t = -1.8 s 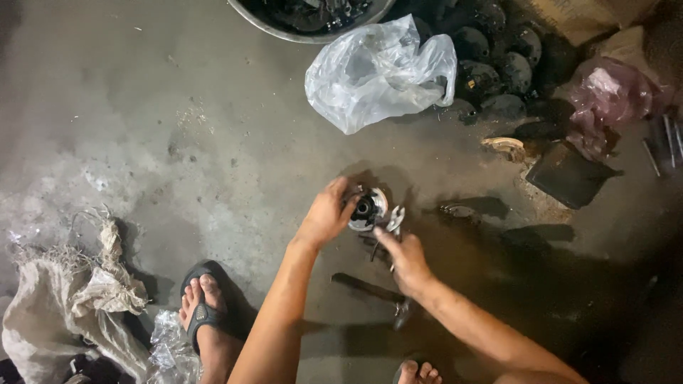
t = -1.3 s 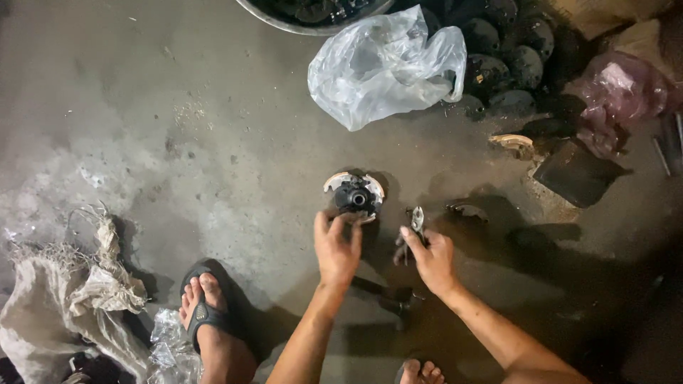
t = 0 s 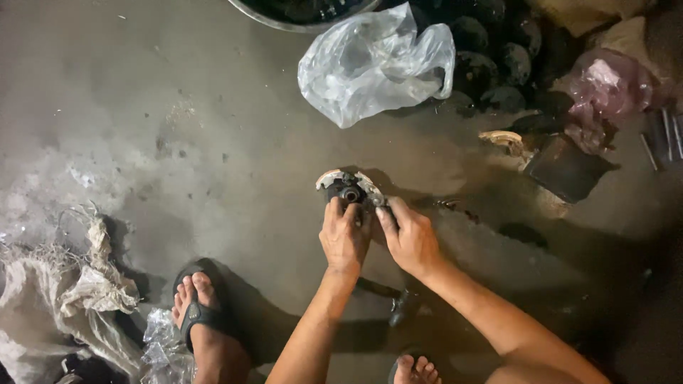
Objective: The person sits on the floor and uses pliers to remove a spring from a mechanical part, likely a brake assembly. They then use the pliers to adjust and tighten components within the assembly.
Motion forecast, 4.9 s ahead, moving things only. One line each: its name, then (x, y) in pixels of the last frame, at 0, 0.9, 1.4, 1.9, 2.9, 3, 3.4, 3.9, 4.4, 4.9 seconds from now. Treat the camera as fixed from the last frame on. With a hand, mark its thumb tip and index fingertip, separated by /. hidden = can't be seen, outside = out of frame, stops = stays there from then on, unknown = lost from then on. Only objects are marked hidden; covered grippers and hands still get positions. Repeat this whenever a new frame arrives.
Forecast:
metal pliers with dark handles: (382, 207) (387, 196) (385, 208) (391, 210) (413, 205) (414, 208) (385, 211) (375, 209) (385, 203) (389, 196)
left hand: (367, 215)/(358, 211) (366, 216)/(353, 205) (366, 230)/(362, 222) (377, 239)/(374, 232) (367, 215)/(363, 210) (367, 212)/(363, 206) (368, 214)/(361, 205) (368, 214)/(361, 206) (367, 213)/(361, 206) (366, 217)/(356, 210)
right hand: (375, 211)/(383, 209) (379, 204)/(387, 193) (382, 220)/(377, 220) (388, 226)/(382, 227) (404, 215)/(397, 216) (407, 217)/(400, 218) (387, 219)/(393, 219) (380, 210)/(389, 218) (383, 210)/(392, 207) (381, 208)/(389, 208)

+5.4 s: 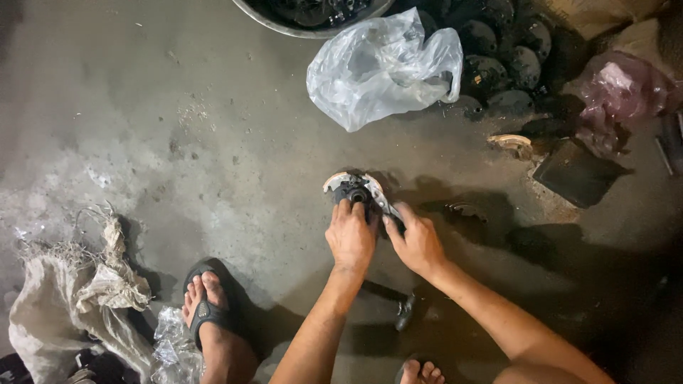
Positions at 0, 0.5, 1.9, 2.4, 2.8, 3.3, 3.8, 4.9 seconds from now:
round metal brake shoe assembly: (354, 195) (356, 196) (361, 197) (361, 197) (365, 196) (372, 196) (378, 197) (383, 203)
metal pliers with dark handles: (386, 209) (383, 206) (433, 224) (414, 236) (396, 224) (423, 198) (433, 217) (443, 243)
left hand: (376, 214)/(363, 212) (374, 219)/(364, 212) (404, 251)/(401, 238) (385, 242)/(383, 233) (341, 185)/(338, 174) (351, 216)/(348, 206) (371, 216)/(369, 209) (377, 234)/(364, 204)
right hand: (388, 216)/(394, 209) (389, 218)/(396, 217) (417, 240)/(419, 234) (406, 236)/(410, 231) (384, 236)/(382, 234) (407, 214)/(406, 209) (418, 228)/(423, 227) (426, 265)/(442, 251)

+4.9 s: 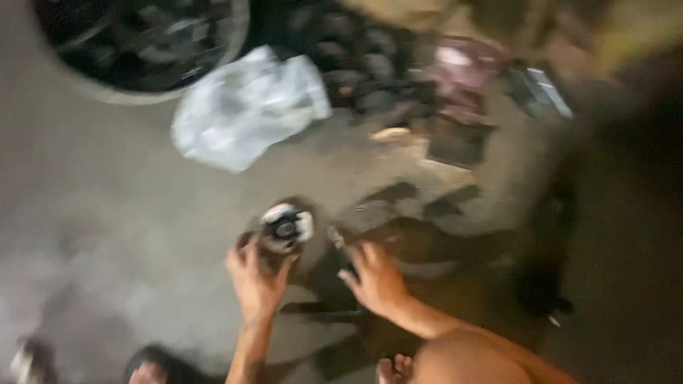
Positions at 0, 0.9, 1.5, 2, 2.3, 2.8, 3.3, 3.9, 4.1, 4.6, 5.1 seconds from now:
round metal brake shoe assembly: (285, 227) (187, 303) (231, 236) (216, 230) (220, 231) (219, 232) (217, 233) stops
metal pliers with dark handles: (341, 249) (229, 279) stops
thin screwdriver: hidden hidden (253, 252) (234, 230) (236, 231) (231, 234) (229, 235) (228, 234) (225, 234) (217, 235) hidden
left hand: (291, 259)/(266, 235) (209, 314)/(163, 298) (255, 257)/(201, 240) (241, 248)/(185, 229) (244, 251)/(191, 232) (244, 252)/(190, 232) stops
right hand: (348, 268)/(359, 250) (346, 250)/(342, 239) (275, 256)/(264, 246) (242, 234)/(235, 225) (242, 234)/(241, 228) (240, 236)/(235, 228) (237, 235)/(238, 229) (233, 237)/(231, 231) (231, 235)/(231, 227) stops

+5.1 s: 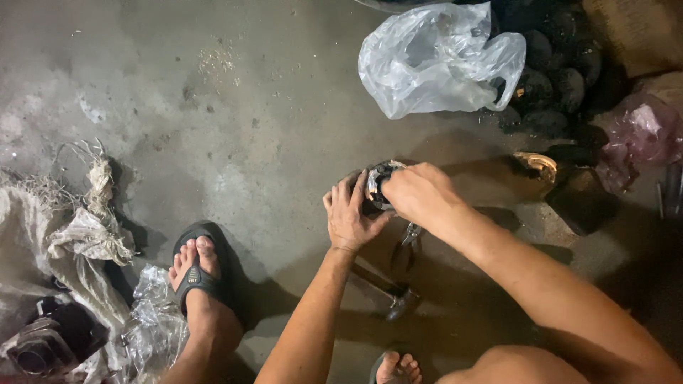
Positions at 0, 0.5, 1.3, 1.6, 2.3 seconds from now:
left hand: (393, 215)/(363, 170) (395, 214)/(364, 170) (384, 206)/(366, 172) stops
right hand: (402, 195)/(404, 196) (400, 189)/(405, 193) (397, 209)/(394, 200) (391, 206)/(393, 203) (393, 219)/(398, 215)

